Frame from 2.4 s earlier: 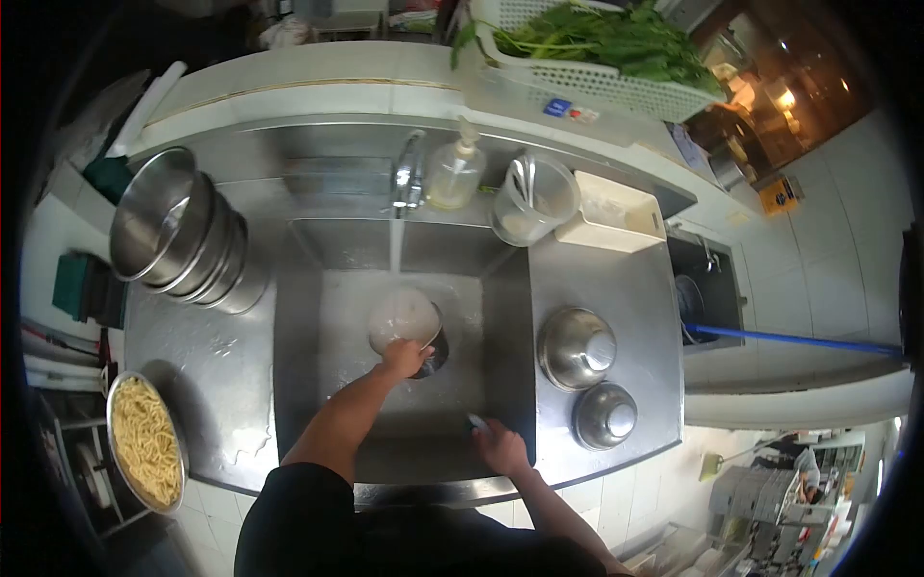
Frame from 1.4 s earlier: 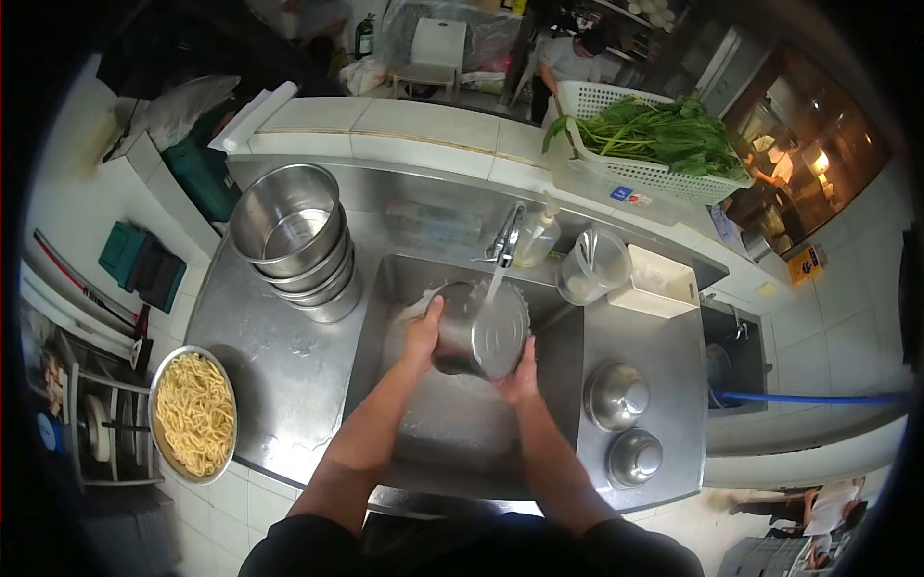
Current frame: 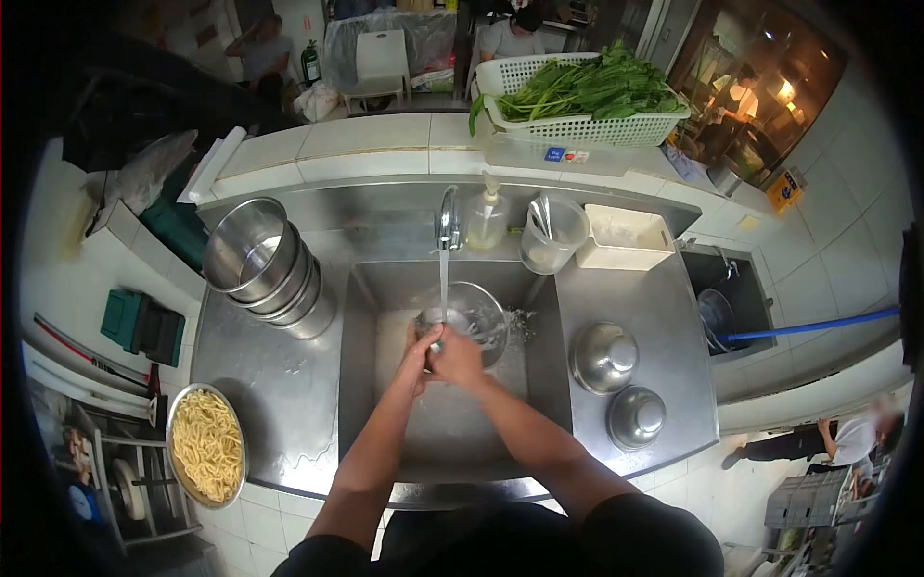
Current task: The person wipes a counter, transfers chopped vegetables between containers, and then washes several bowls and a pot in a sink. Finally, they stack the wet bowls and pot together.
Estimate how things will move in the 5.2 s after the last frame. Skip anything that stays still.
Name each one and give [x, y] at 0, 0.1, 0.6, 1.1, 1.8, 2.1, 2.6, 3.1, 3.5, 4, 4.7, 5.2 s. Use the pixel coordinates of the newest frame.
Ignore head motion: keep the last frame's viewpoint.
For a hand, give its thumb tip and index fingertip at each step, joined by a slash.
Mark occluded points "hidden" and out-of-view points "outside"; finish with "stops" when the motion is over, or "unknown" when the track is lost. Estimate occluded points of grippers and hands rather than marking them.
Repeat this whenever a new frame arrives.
stainless steel pot: [463, 326] [458, 337] [440, 346] [439, 328] [432, 328] [436, 327] [446, 329] [445, 348] [441, 342] [436, 345] [457, 327] [450, 338]
blue-green sponge: [436, 345] [420, 358] [460, 378] [452, 360] [442, 361] [426, 365] [433, 365] [461, 379] [429, 370] [450, 370] [435, 369] [424, 367]
left hand: [426, 326]/[418, 324] [420, 329]/[413, 314] [411, 324]/[400, 301] [413, 329]/[392, 301] [404, 329]/[376, 299] [409, 332]/[385, 303] [422, 333]/[389, 315] [420, 331]/[399, 310] [421, 342]/[393, 332] [413, 330]/[388, 327] [441, 343]/[409, 313] [409, 341]/[416, 333]
right hand: [433, 348]/[444, 329] [428, 375]/[428, 351] [462, 376]/[447, 364] [452, 368]/[429, 343] [453, 373]/[434, 345] [437, 382]/[431, 348] [443, 378]/[437, 355] [463, 382]/[454, 366] [436, 385]/[430, 362] [458, 383]/[441, 365] [432, 335]/[422, 334] [443, 368]/[433, 361]

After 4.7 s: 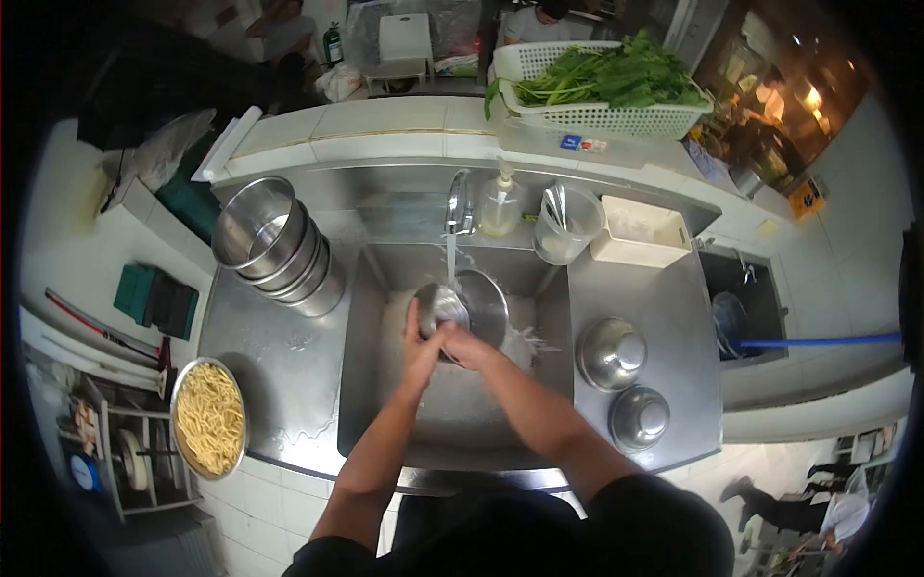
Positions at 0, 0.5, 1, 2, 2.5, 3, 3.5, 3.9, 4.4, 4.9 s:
stainless steel pot: [462, 313] [455, 323] [504, 287] [458, 350] [426, 359] [256, 397] [251, 398] [250, 395] [266, 425] [291, 429]
stack of steel pots: [274, 247] [274, 247] [274, 247] [274, 247] [274, 247] [274, 247] [293, 264] [256, 317] [242, 370] [255, 365]
blue-green sponge: [440, 353] [429, 351] [557, 197] [575, 223] hidden hidden hidden hidden hidden hidden
left hand: [444, 328]/[415, 296] [413, 324]/[421, 317] [489, 276]/[472, 260] [424, 357]/[426, 356] [395, 376]/[406, 345] [265, 415]/[235, 389] [256, 423]/[257, 417] [254, 415]/[255, 410] [209, 420]/[231, 411] [188, 403]/[213, 380]
right hand: [437, 319]/[427, 318] [447, 353]/[437, 345] [568, 207]/[565, 174] [457, 235]/[457, 223] [472, 379]/[473, 330] [274, 240]/[321, 227] [314, 299]/[310, 272] [304, 354]/[290, 314] [258, 345]/[283, 333] [319, 354]/[314, 353]

